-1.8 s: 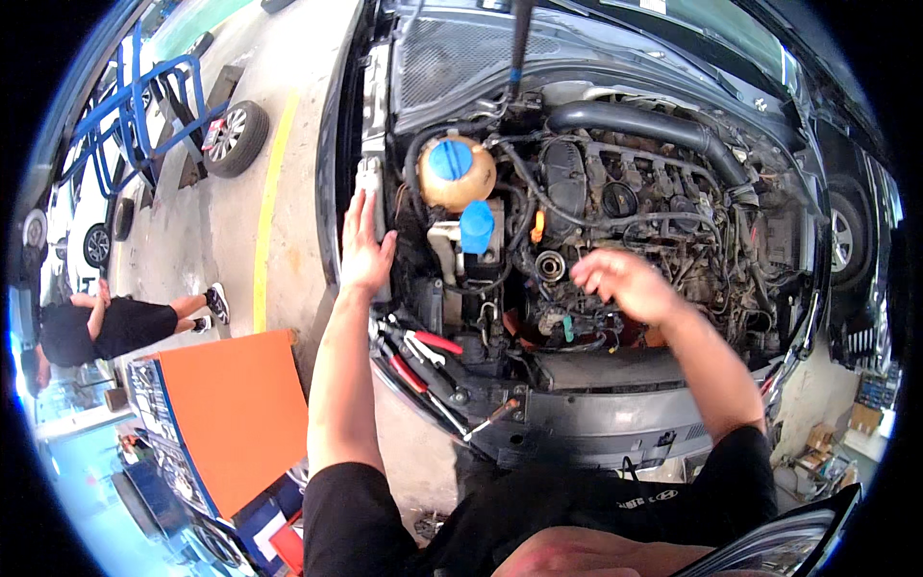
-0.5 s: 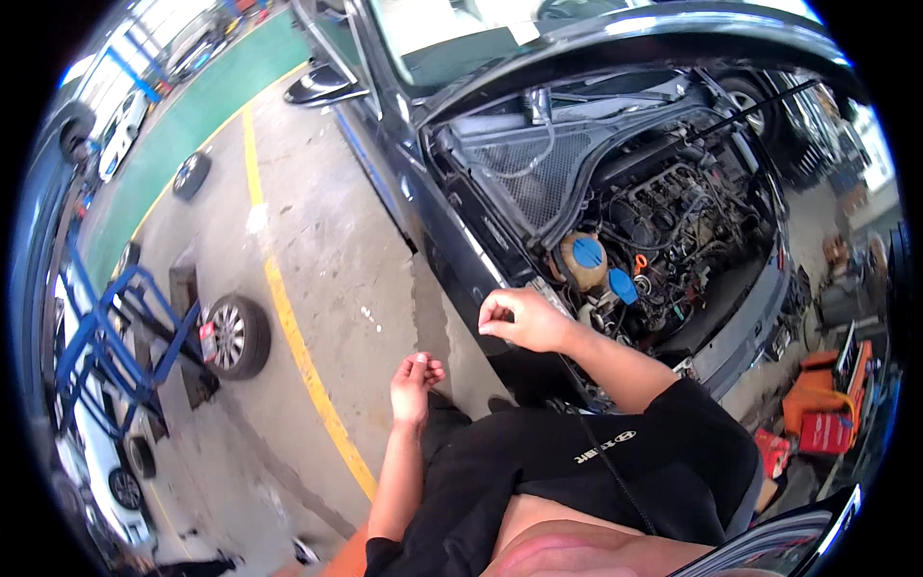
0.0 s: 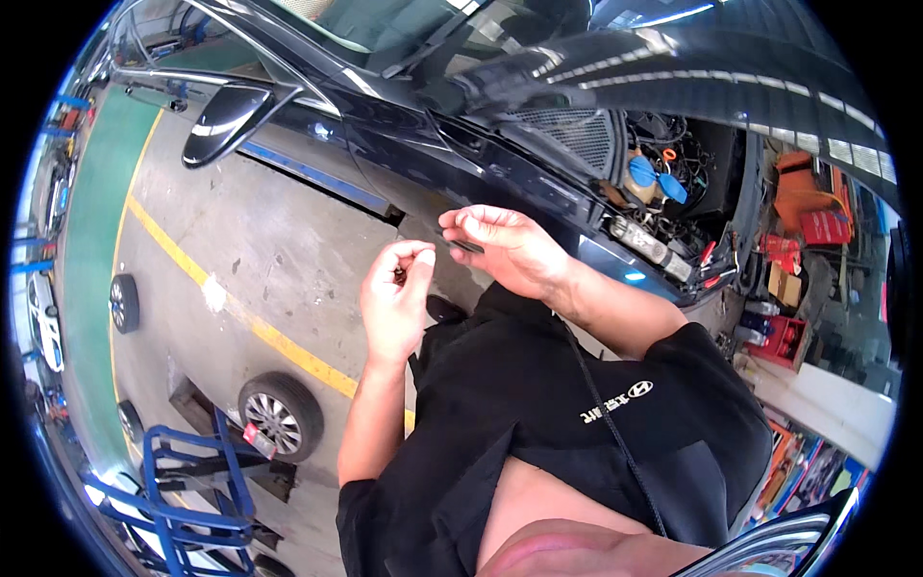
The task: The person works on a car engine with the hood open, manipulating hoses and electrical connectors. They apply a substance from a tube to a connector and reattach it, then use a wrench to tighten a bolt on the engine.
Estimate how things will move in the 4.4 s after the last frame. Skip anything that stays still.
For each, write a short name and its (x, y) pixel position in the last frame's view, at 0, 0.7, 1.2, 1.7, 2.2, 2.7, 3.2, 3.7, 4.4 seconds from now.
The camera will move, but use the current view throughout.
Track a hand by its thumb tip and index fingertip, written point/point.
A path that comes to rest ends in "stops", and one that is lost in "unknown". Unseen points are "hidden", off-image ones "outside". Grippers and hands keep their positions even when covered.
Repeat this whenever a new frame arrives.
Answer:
small dark bolt: (464, 247) (318, 110) (341, 59) (365, 18) outside hidden hidden hidden hidden
left hand: (425, 254)/(426, 248) (318, 122)/(314, 114) (322, 62)/(316, 57) (305, 34)/(296, 28) outside outside (580, 23)/(587, 27) (601, 47)/(607, 50) outside
right hand: (471, 218)/(454, 220) (325, 104)/(318, 105) (324, 62)/(323, 55) (300, 51)/(299, 20) (432, 179)/(427, 181) (616, 161)/(613, 165) (633, 175)/(632, 178) (634, 191)/(634, 194) (535, 221)/(537, 221)

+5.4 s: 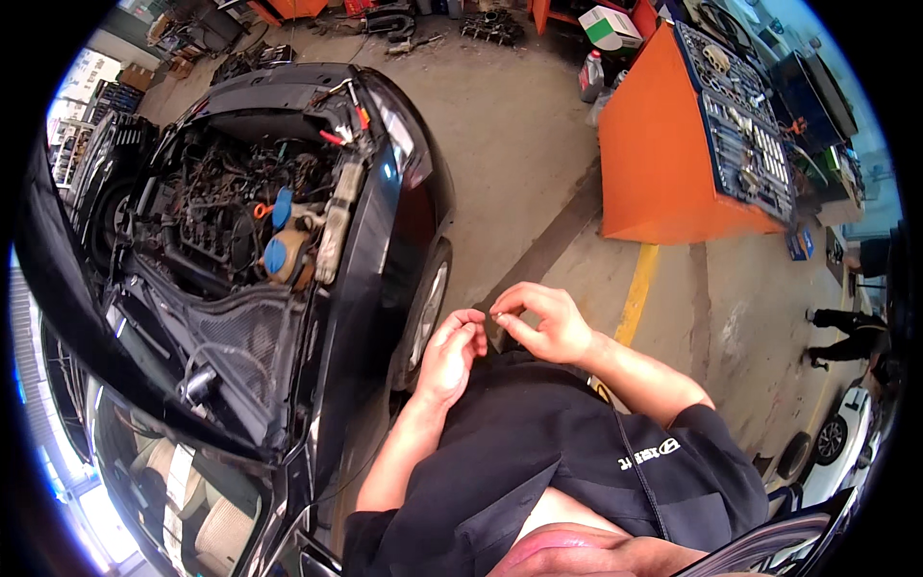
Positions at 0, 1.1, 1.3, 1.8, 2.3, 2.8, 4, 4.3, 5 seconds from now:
ratchet wrench with extension bar: hidden (331, 100) (331, 100) (331, 100) (331, 100) (331, 100) (272, 68) (248, 81) (270, 146)
small dark bolt: (490, 314) hidden hidden (294, 34) (231, 131) (273, 77) hidden hidden hidden
left hand: (471, 325)/(480, 318) (422, 3)/(430, 6) (396, 8)/(404, 9) (314, 62)/(320, 57) (294, 90)/(295, 91) (282, 80)/(284, 76) (277, 100)/(276, 98) (243, 113)/(246, 110) (276, 170)/(277, 168)
right hand: (503, 322)/(499, 312) outside outside (297, 32)/(294, 37) (232, 128)/(235, 131) (268, 72)/(263, 81) (261, 50)/(259, 63) (244, 65)/(239, 84) (269, 137)/(268, 146)

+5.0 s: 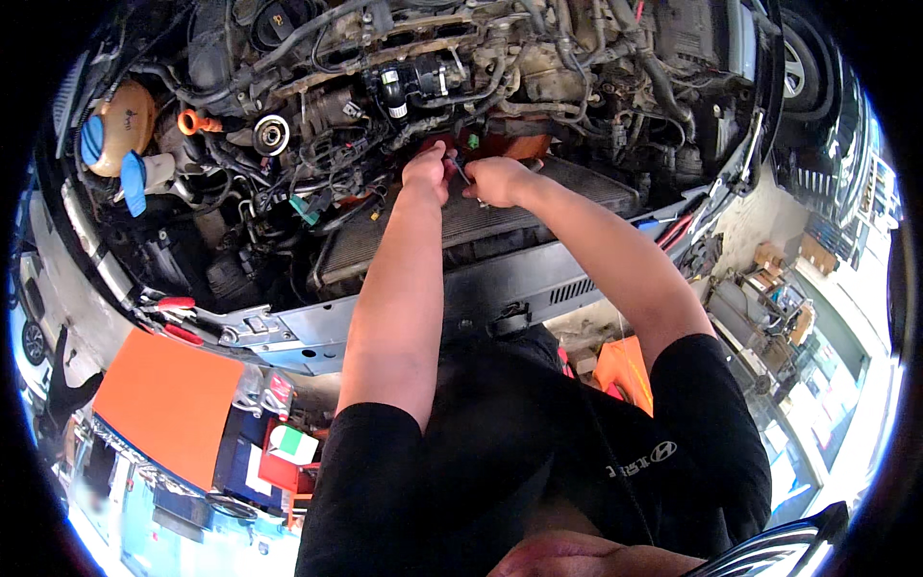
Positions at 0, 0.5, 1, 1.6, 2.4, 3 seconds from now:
ratchet wrench with extension bar: (467, 179) (469, 179) (486, 177) (499, 166) (463, 152) (459, 154)
left hand: (439, 140)/(444, 145) (444, 139)/(446, 146) (447, 162)/(445, 168) (428, 237)/(417, 242) (411, 239)/(400, 239) (432, 228)/(410, 232)
right hand: (467, 197)/(472, 177) (465, 188)/(451, 135) (467, 167)/(455, 124) (478, 161)/(467, 120) (445, 142)/(445, 112) (444, 142)/(442, 115)

